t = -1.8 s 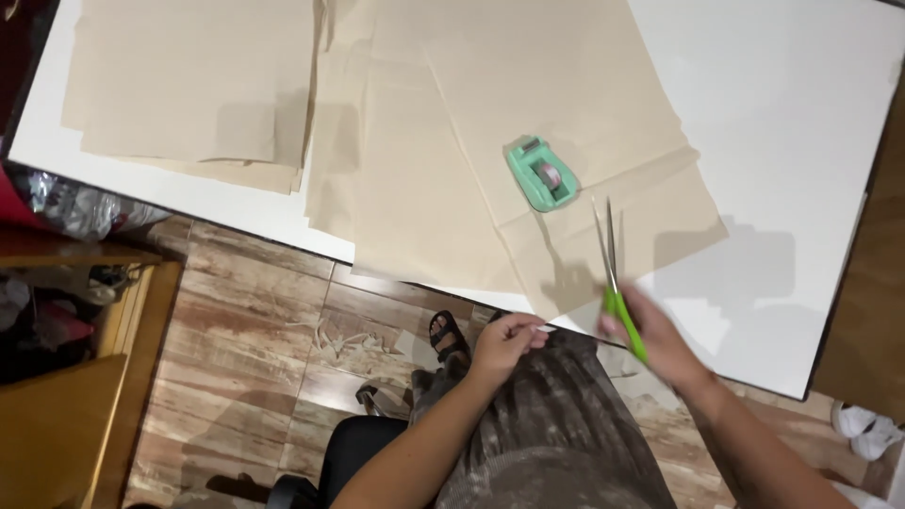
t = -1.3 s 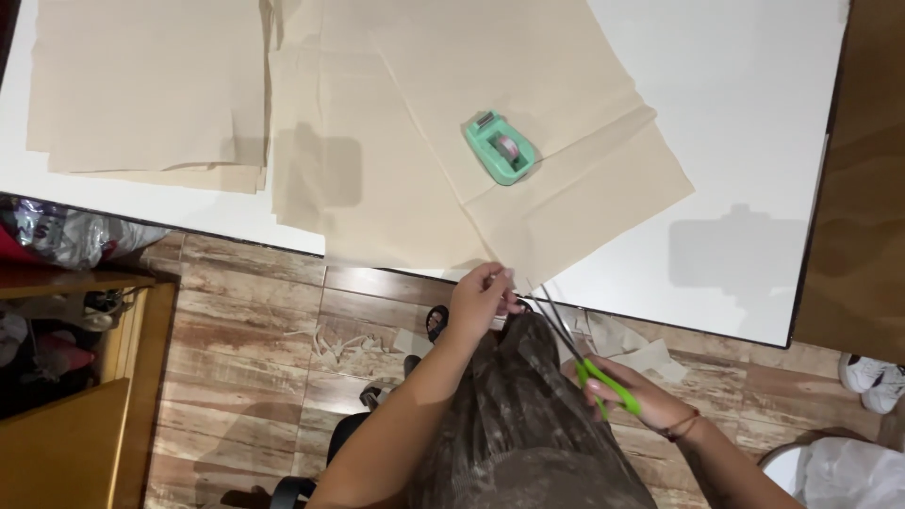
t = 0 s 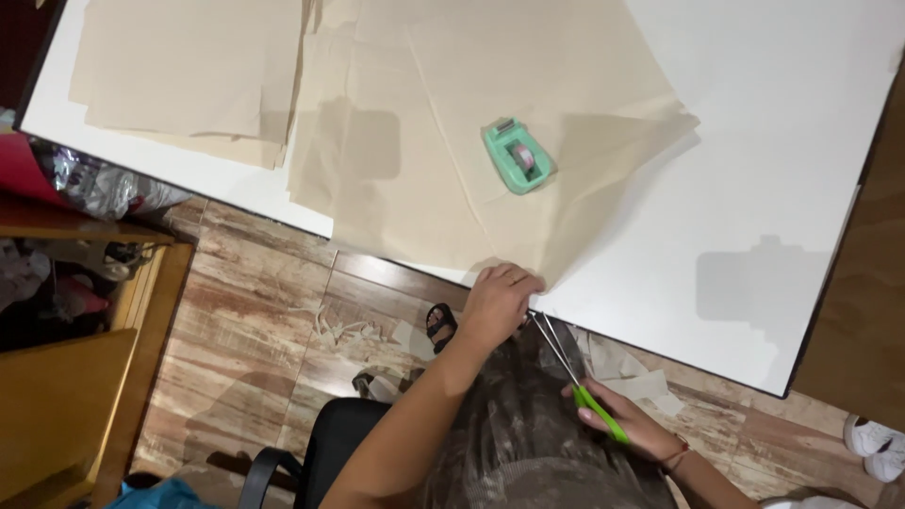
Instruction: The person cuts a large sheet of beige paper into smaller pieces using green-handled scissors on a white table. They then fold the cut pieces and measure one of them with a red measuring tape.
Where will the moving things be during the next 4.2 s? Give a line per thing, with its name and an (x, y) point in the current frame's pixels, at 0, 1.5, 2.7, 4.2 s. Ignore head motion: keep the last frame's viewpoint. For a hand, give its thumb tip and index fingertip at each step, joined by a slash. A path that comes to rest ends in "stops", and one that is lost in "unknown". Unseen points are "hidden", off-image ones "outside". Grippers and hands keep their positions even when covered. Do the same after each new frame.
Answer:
green-handled scissors: (575, 383) (533, 334) (525, 336) (521, 320)
beige paper sheet: (552, 113) (546, 139) (550, 153) (550, 147)
left hand: (523, 292)/(541, 287) (515, 310)/(515, 308) (509, 310)/(506, 316) (511, 310)/(509, 315)
right hand: (577, 409)/(562, 394) (528, 362)/(522, 356) (519, 363)/(514, 349) (514, 350)/(512, 342)

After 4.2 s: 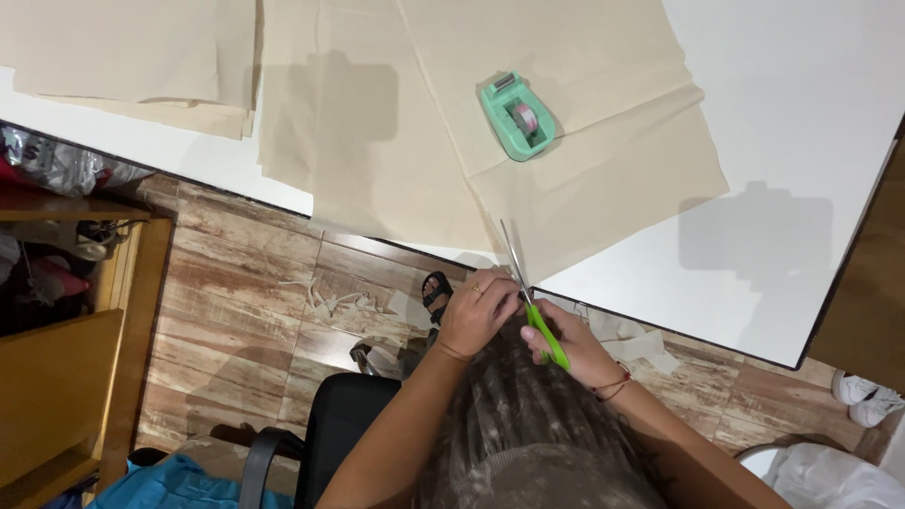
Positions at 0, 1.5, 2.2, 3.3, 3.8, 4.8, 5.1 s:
green-handled scissors: (527, 296) (523, 273) (516, 241) (506, 224) (496, 205) (489, 180) (488, 183)
beige paper sheet: (563, 102) (557, 92) (563, 80) stops
left hand: (518, 286)/(516, 292) (515, 292)/(516, 294) (518, 286)/(518, 291) (513, 295)/(512, 298) (504, 299)/(503, 303) stops
right hand: (521, 328)/(518, 318) (514, 303)/(517, 309) (507, 264)/(509, 273) (498, 247)/(503, 258) (490, 229)/(492, 238) (481, 204)/(491, 218) (480, 207)/(493, 222)

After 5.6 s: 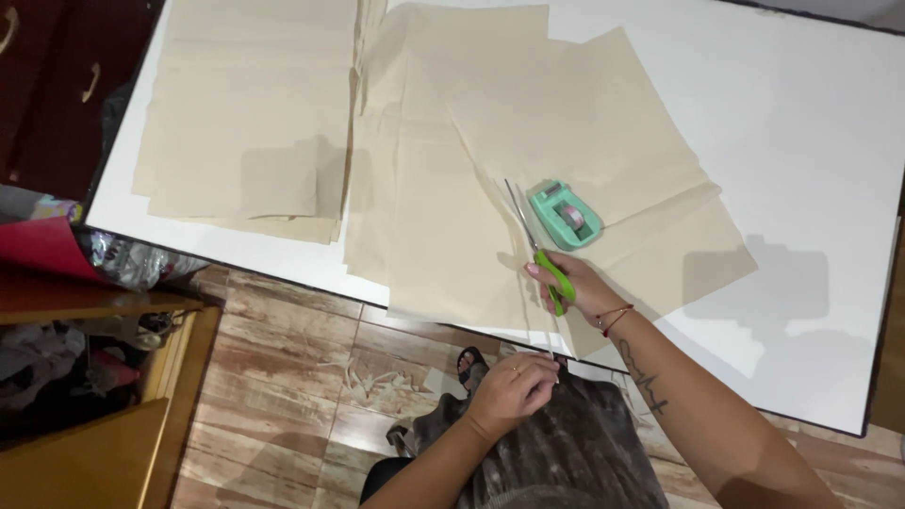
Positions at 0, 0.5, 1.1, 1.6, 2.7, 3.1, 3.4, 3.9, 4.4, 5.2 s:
green-handled scissors: (534, 246) (528, 245) (528, 250) (530, 239) (517, 230) (513, 222) (515, 221) (590, 259) (537, 185) (546, 148)
mint green tape dispenser: (564, 215) (564, 215) (564, 215) (564, 215) (564, 215) (564, 215) (564, 215) (564, 215) (553, 203) (540, 113)
beige paper sheet: (601, 191) (603, 176) (603, 169) (608, 169) (605, 170) (607, 171) (606, 170) (606, 174) (606, 174) (594, 158)
thin beige paper strip: (544, 325) (539, 314) (522, 274) (526, 279) (515, 274) (517, 276) (518, 275) (501, 252) (499, 260) (497, 249)
left hand: (551, 376)/(552, 380) (551, 369)/(548, 374) (507, 215)/(505, 220) (510, 223)/(515, 235) (504, 228)/(508, 244) (501, 231)/(505, 246) (502, 233)/(506, 247) (470, 217)/(479, 229) (488, 195)/(481, 196) (488, 197)/(491, 202)
right hand: (524, 265)/(539, 282) (522, 268)/(533, 280) (525, 274)/(528, 279) (524, 260)/(527, 267) (512, 253)/(516, 259) (508, 246)/(509, 251) (509, 246)/(512, 251) (583, 284)/(573, 253) (550, 233)/(556, 175) (545, 177)/(543, 169)

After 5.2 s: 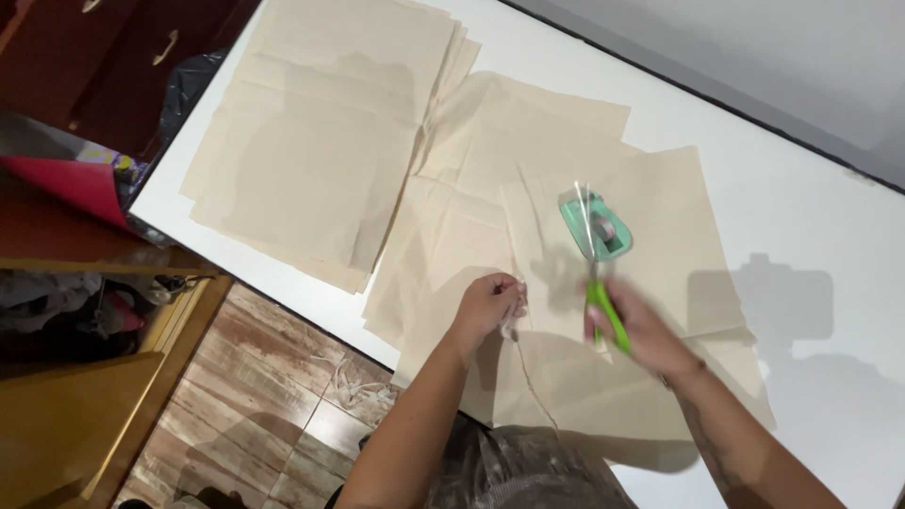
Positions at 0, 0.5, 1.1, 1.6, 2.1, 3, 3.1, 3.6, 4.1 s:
green-handled scissors: (594, 274) (546, 314) (539, 297) (536, 296) (536, 274) (530, 248) (531, 248) (527, 234) (523, 220)
thin beige paper strip: (518, 344) (518, 342) (518, 338) (517, 336) (517, 335) (517, 322) (518, 322) (518, 316) (518, 308)
right hand: (586, 306)/(585, 289) (548, 334)/(536, 339) (532, 315)/(525, 333) (531, 320)/(524, 325) (526, 293)/(520, 305) (522, 267)/(521, 280) (523, 267)/(522, 278) (517, 253)/(518, 263) (515, 239)/(518, 248)

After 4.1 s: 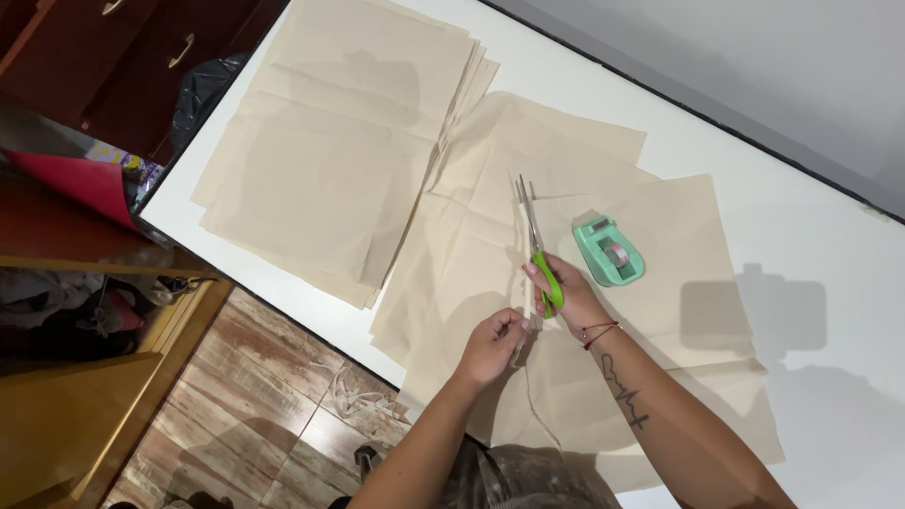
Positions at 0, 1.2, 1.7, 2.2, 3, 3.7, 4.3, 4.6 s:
green-handled scissors: (536, 246) (875, 437) outside stops
mint green tape dispenser: (609, 250) (609, 250) (609, 250) (600, 254) (845, 474) stops
beige paper sheet: (651, 327) (646, 350) (646, 350) (646, 350) (646, 350) (687, 397) (665, 371) (627, 343)
thin beige paper strip: (526, 332) (283, 482) hidden hidden hidden hidden hidden hidden
bunch of beige paper sheets: (482, 246) (482, 246) (482, 246) (482, 246) (475, 248) (515, 275) (430, 169) (379, 183)
left hand: (527, 324)/(529, 331) (367, 478)/(375, 460) (414, 414)/(405, 411) (459, 452)/(448, 455) (471, 286)/(444, 241) (511, 257)/(473, 234) (391, 121)/(383, 115) (298, 177)/(274, 142)
right hand: (527, 264)/(528, 272) (862, 469)/(895, 447) (890, 390)/outside (592, 284)/(634, 232) (815, 476)/(898, 496) (668, 487)/(727, 459) (659, 478)/(703, 429) (663, 448)/(678, 383)

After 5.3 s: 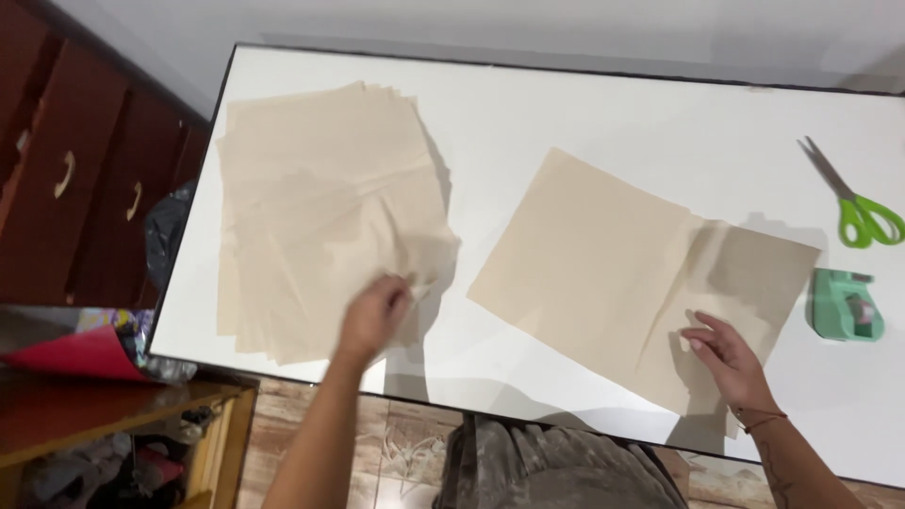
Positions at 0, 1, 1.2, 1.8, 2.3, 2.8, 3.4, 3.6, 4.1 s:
beige paper sheet: (643, 283) (543, 227) hidden hidden hidden hidden hidden hidden hidden
beige paper sheet: (382, 252) (647, 308) (652, 291) (639, 287) (637, 304) (626, 294) (626, 292) (626, 290) (635, 275)
left hand: (407, 293)/(414, 293) (628, 255)/(638, 248) (504, 240)/(493, 218) (504, 240)/(499, 245) (494, 284)/(488, 278) (492, 287)/(493, 268) (489, 282)/(496, 269) (492, 281)/(497, 269) (597, 291)/(603, 259)
right hand: (695, 344)/(694, 316) (727, 338)/(727, 337) (761, 331)/(769, 334) (734, 338)/(742, 333) (758, 347)/(784, 341) (745, 317)/(774, 302) (753, 320)/(776, 304) (754, 317)/(775, 305) (660, 289)/(678, 258)

